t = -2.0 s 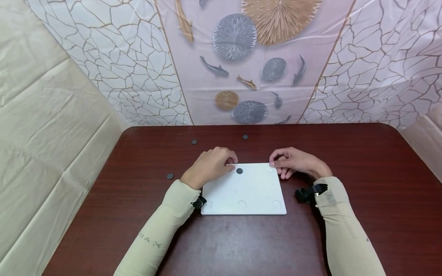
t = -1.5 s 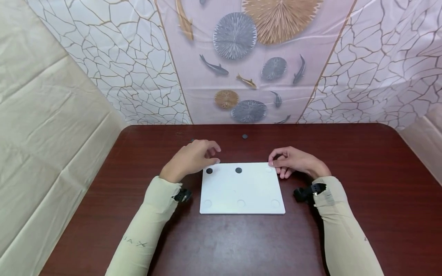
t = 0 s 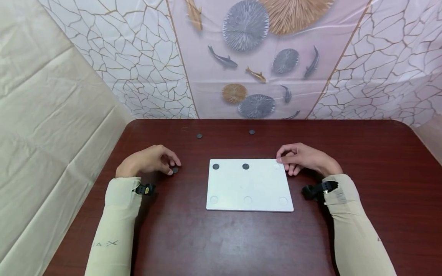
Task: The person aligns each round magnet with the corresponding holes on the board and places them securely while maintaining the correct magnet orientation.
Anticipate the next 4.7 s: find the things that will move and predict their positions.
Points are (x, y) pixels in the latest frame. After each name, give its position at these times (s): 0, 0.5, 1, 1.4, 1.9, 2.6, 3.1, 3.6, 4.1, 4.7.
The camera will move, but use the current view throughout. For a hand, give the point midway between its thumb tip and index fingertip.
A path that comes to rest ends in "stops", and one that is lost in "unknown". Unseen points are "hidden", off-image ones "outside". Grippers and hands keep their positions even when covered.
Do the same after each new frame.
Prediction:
round dark gray magnet: (175, 169) (175, 171) (174, 171) (176, 170) (178, 169) (185, 167) (189, 166) (195, 164) (199, 164) (204, 164)
left hand: (181, 169) (180, 172) (179, 173) (181, 171) (183, 170) (189, 168) (194, 167) (199, 165) (205, 165) (210, 165)

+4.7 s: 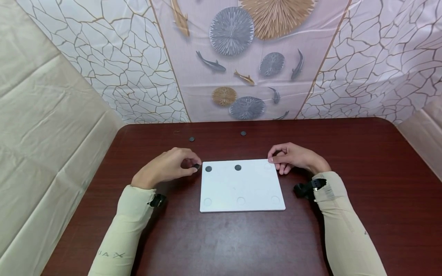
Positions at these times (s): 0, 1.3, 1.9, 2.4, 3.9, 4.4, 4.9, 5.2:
round dark gray magnet: (196, 166) (209, 169) (217, 168) (224, 167) (241, 165) (249, 165) (256, 163) (261, 165)
left hand: (202, 167) (214, 170) (223, 170) (230, 170) (244, 167) (252, 166) (259, 164) (265, 165)

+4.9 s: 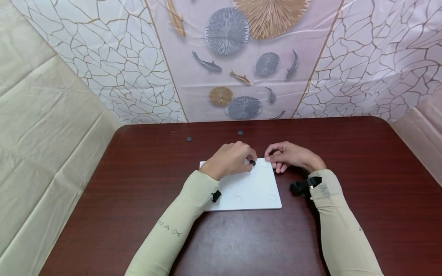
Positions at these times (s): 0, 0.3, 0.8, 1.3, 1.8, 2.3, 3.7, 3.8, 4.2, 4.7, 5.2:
round dark gray magnet: (253, 163) (258, 164) (264, 166) stops
left hand: (256, 163) (262, 164) (268, 164) (268, 161) (263, 162) (247, 157) (209, 160) stops

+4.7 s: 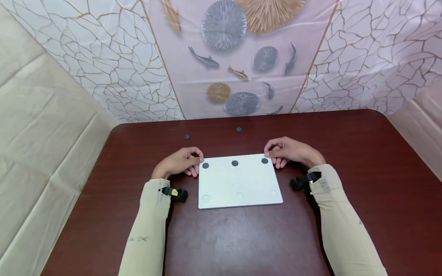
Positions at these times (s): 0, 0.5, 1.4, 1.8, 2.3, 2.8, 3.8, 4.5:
right hand: (269, 155) (269, 155) (269, 155) (279, 156) (296, 171) (305, 186) stops

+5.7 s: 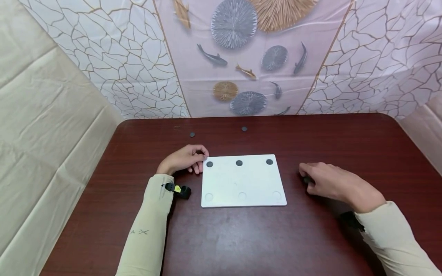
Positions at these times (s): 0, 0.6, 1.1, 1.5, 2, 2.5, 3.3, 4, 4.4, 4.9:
round dark gray magnet: (307, 180) (306, 180) (297, 181) (290, 181) (281, 183) (275, 183) (267, 181) (259, 180) (254, 177) (248, 175)
right hand: (311, 181) (309, 182) (300, 182) (292, 182) (283, 185) (277, 184) (270, 182) (262, 182) (257, 180) (251, 177)

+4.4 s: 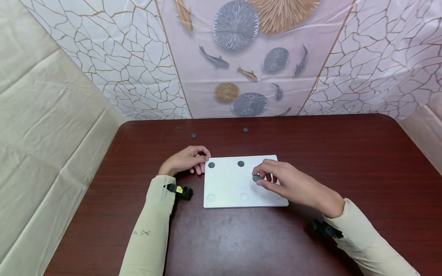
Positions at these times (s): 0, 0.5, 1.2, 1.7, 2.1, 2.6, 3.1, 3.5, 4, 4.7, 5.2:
round dark gray magnet: (256, 178) (250, 176) (236, 180) (225, 185) (220, 188) (216, 193) (213, 197) stops
right hand: (259, 181) (253, 178) (239, 181) (229, 185) (223, 189) (219, 193) (217, 197) (216, 197) (217, 197) (218, 192) (228, 167)

